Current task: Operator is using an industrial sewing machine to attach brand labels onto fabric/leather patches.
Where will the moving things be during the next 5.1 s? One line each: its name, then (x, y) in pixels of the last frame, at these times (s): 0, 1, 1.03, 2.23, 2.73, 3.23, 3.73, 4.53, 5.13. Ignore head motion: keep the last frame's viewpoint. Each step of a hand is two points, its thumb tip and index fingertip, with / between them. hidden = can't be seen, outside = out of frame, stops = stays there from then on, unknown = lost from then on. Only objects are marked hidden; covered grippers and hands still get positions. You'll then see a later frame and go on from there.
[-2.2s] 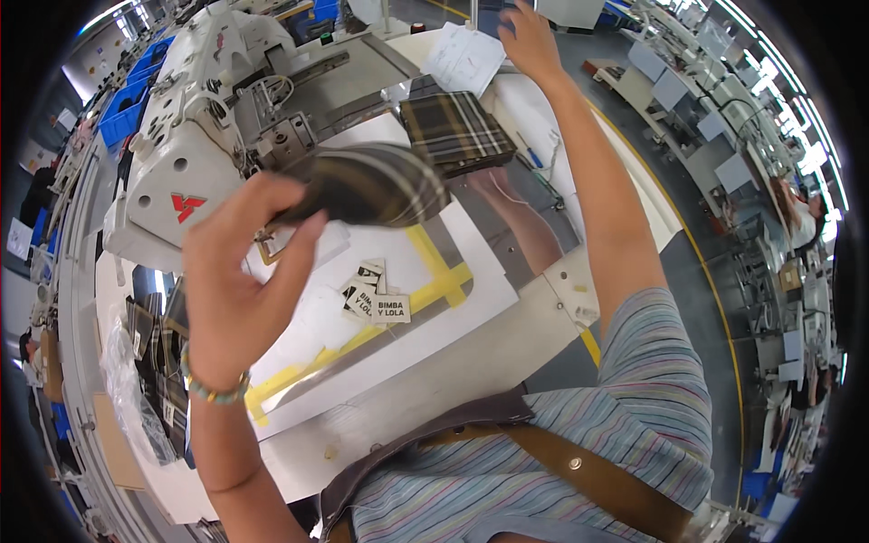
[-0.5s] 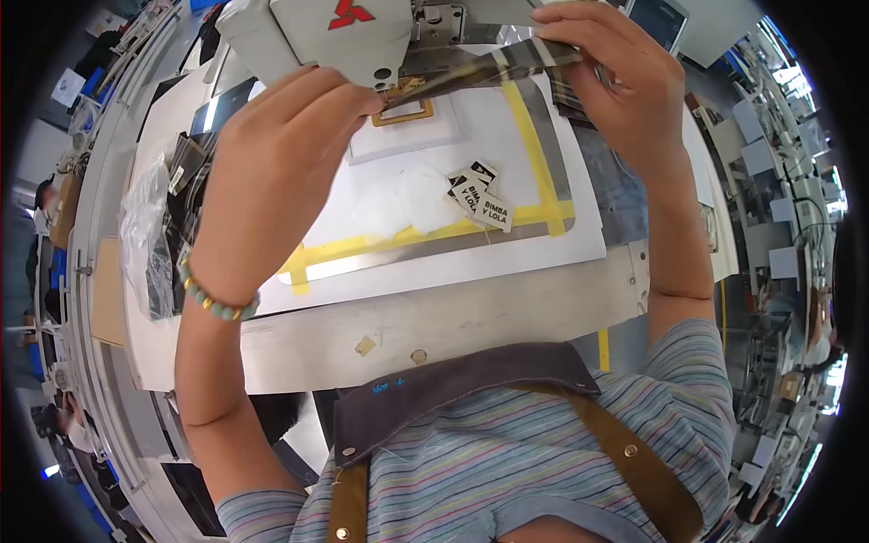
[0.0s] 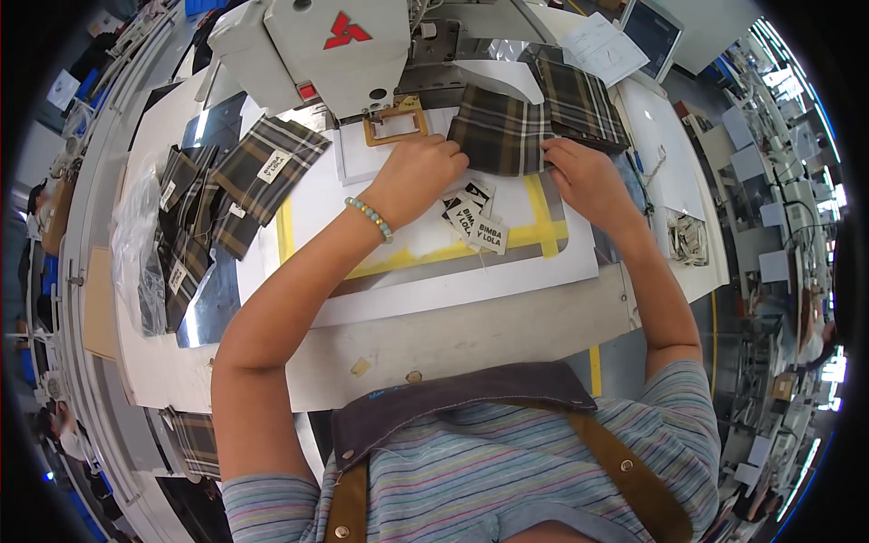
plaid fabric piece: (500, 132) (390, 139) (392, 140) (396, 136) (395, 134) (390, 135) (391, 133) (396, 144) (396, 144)
plaid fabric piece with label: (267, 166) (267, 166) (267, 166) (267, 166) (267, 166) (267, 166) (267, 166) (267, 166) (283, 152)
left hand: (444, 173)/(454, 164) (345, 192)/(353, 176) (345, 192)/(352, 175) (341, 213)/(356, 173) (333, 208)/(344, 180) (342, 212)/(354, 183) (346, 213)/(353, 177) (337, 207)/(347, 180) (280, 174)/(268, 147)
right hand: (556, 169)/(547, 154) (465, 167)/(452, 146) (464, 173)/(449, 150) (470, 169)/(448, 147) (474, 162)/(454, 147) (480, 164)/(455, 154) (477, 172)/(451, 149) (481, 140)/(471, 135) (493, 238)/(498, 221)

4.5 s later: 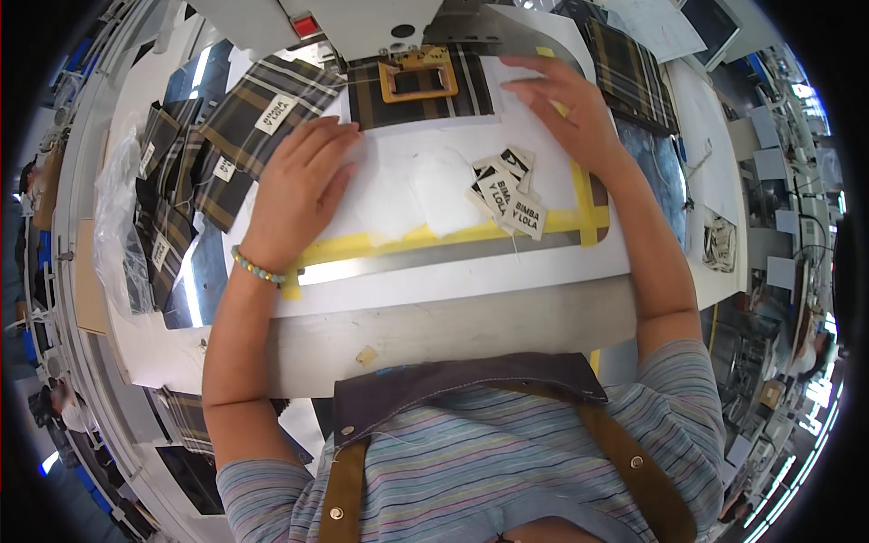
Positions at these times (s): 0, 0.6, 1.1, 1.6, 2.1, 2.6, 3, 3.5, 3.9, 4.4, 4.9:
BIMBA Y LOLA label: (527, 217) (526, 215) (521, 106) (413, 81) (418, 78) (417, 78) (421, 76) (421, 77) (422, 73) (409, 76) (410, 76)
plaid fabric piece with label: (269, 115) (279, 99) (259, 104) stops
left hand: (343, 165)/(356, 135) (275, 125)/(262, 94) (376, 134)/(374, 111) (398, 129)/(399, 94) (407, 135)/(403, 93) (402, 135)/(405, 92) (395, 137)/(402, 95) (403, 137)/(403, 97) (399, 132)/(399, 96) (366, 122)/(373, 95) (365, 127)/(369, 97)
right hand: (522, 99)/(509, 91) (529, 217)/(535, 196) (545, 111)/(531, 99) (443, 91)/(431, 83) (450, 94)/(440, 86) (454, 98)/(438, 91) (481, 96)/(444, 90) (477, 99)/(441, 96) (474, 84)/(441, 74) (448, 96)/(414, 92) (440, 104)/(408, 100)

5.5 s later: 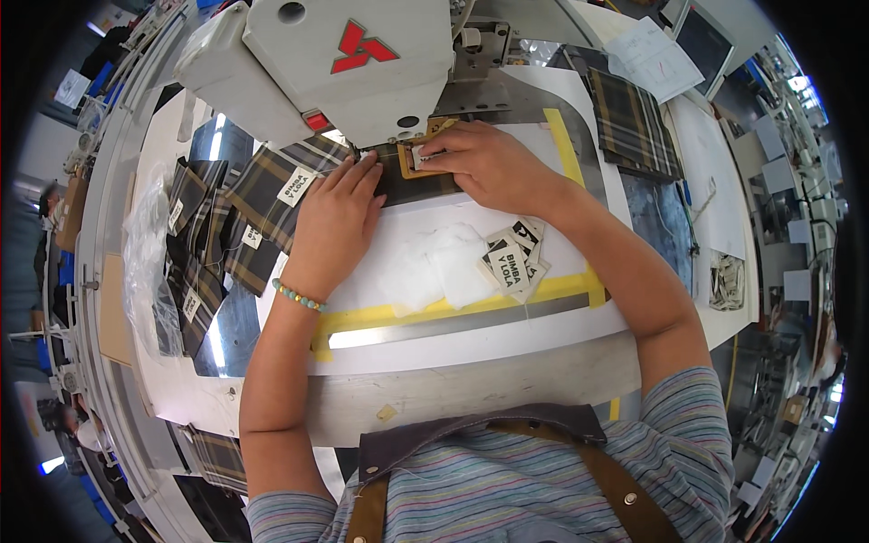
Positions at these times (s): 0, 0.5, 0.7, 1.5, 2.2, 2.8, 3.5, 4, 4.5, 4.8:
left hand: (376, 199)/(378, 168) (356, 197)/(354, 166) (357, 197)/(354, 165) (352, 191)/(351, 156) (349, 202)/(351, 180) (338, 185)/(343, 175) (387, 195)/(403, 165) (395, 200)/(409, 165) stops
right hand: (456, 170)/(425, 168) (456, 171)/(426, 169) (457, 170)/(427, 168) (455, 149)/(423, 148) (534, 136)/(513, 126) (575, 140)/(560, 127) (577, 146)/(560, 134) stops

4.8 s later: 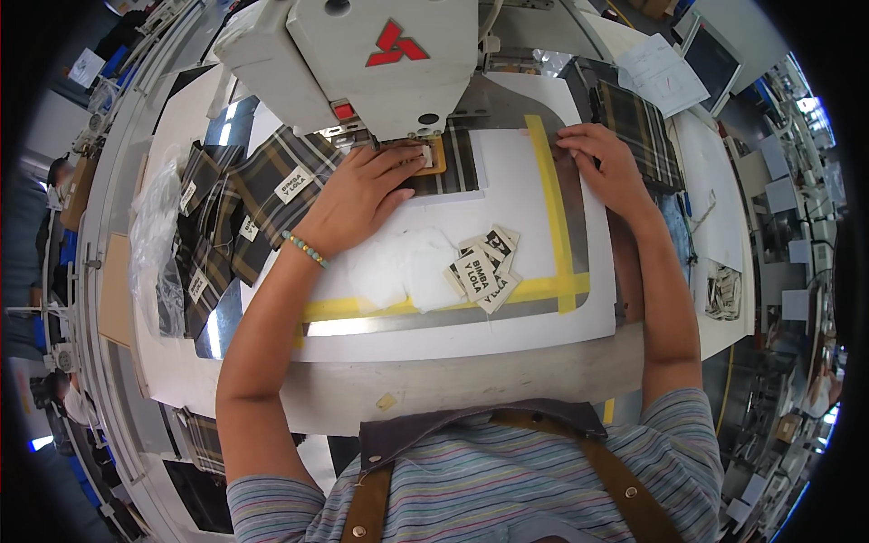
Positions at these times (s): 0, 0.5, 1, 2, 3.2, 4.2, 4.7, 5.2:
BIMBA Y LOLA label: (425, 156) (425, 156) (425, 156) (425, 156) (425, 156) (425, 156) (439, 154) (452, 176)
plaid fabric piece with label: (285, 182) (285, 182) (285, 182) (289, 170) (314, 209) (291, 211) stops
left hand: (406, 192)/(422, 162) (400, 192)/(424, 160) (403, 188)/(423, 161) (327, 166)/(318, 134) (342, 167)/(342, 159) (394, 144)/(362, 126) (402, 155)/(385, 152) (417, 177)/(400, 168)
right hand: (579, 155)/(564, 142) (580, 156)/(565, 145) (583, 147)/(570, 136) (480, 165)/(474, 150) (514, 187)/(513, 183) (526, 163)/(521, 155) (504, 177)/(498, 173) (516, 223)/(508, 220)

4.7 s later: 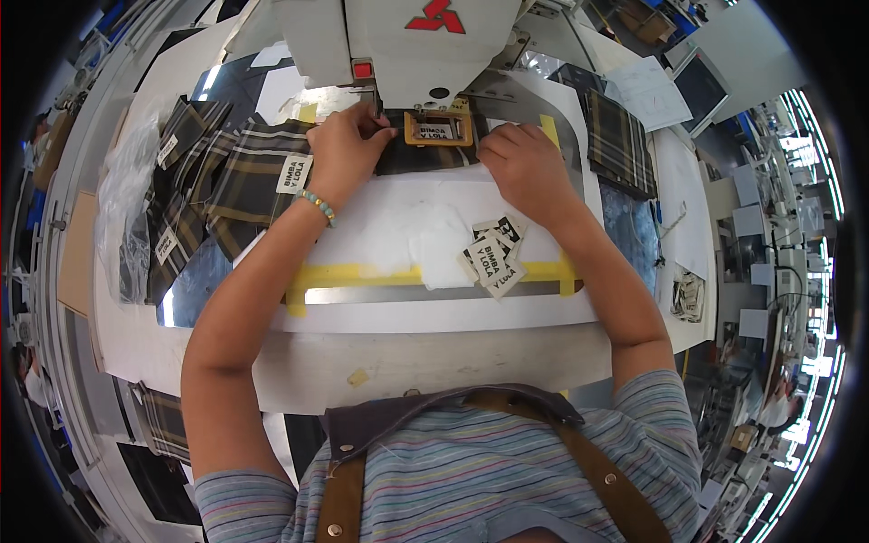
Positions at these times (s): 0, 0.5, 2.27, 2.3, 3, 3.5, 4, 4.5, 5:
plaid fabric piece: (432, 144) (436, 149) (438, 155) (436, 154) (434, 120) (435, 151) (416, 190) (270, 154) (288, 145)
BIMBA Y LOLA label: (436, 132) (448, 152) (452, 152) (456, 152) (459, 151) (461, 151) (444, 206) (277, 169) (286, 153)
left hand: (391, 132)/(375, 128) (404, 155)/(388, 145) (393, 158)/(386, 133) (389, 158)/(383, 130) (387, 116)/(383, 119) (381, 171)/(403, 159) (387, 235)/(413, 228) (227, 210)/(252, 171) (256, 206)/(290, 160)
right hand: (490, 165)/(485, 160) (500, 208)/(492, 204) (484, 170)/(472, 154) (488, 162)/(476, 149) (453, 140)/(461, 122) (469, 146)/(471, 142) (466, 199)/(460, 196) (498, 118)/(509, 122) (532, 180)/(525, 171)

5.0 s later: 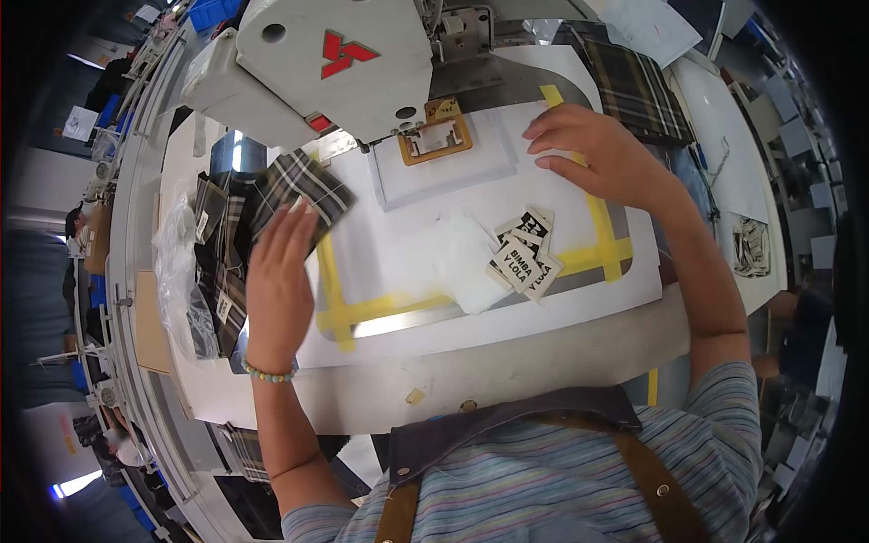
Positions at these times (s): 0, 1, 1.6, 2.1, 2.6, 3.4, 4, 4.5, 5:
thin white backing sheet: hidden hidden hidden (467, 242) (465, 236) (473, 203) (421, 204) (413, 194) (458, 181)
left hand: (290, 259)/(307, 211) (443, 227)/(429, 179) (398, 235)/(388, 195) (464, 221)/(456, 175) (448, 214)/(448, 187) (432, 195)/(437, 182) (405, 167)/(417, 159) (401, 163)/(414, 157) (414, 181)/(416, 167)
right hand: (549, 161)/(541, 152) (550, 145)/(534, 131) (546, 196)/(545, 177) (473, 178)/(455, 137) (548, 193)/(544, 171) (526, 183)/(525, 174) (456, 248)/(459, 237) (425, 256)/(425, 245) (489, 156)/(491, 148)

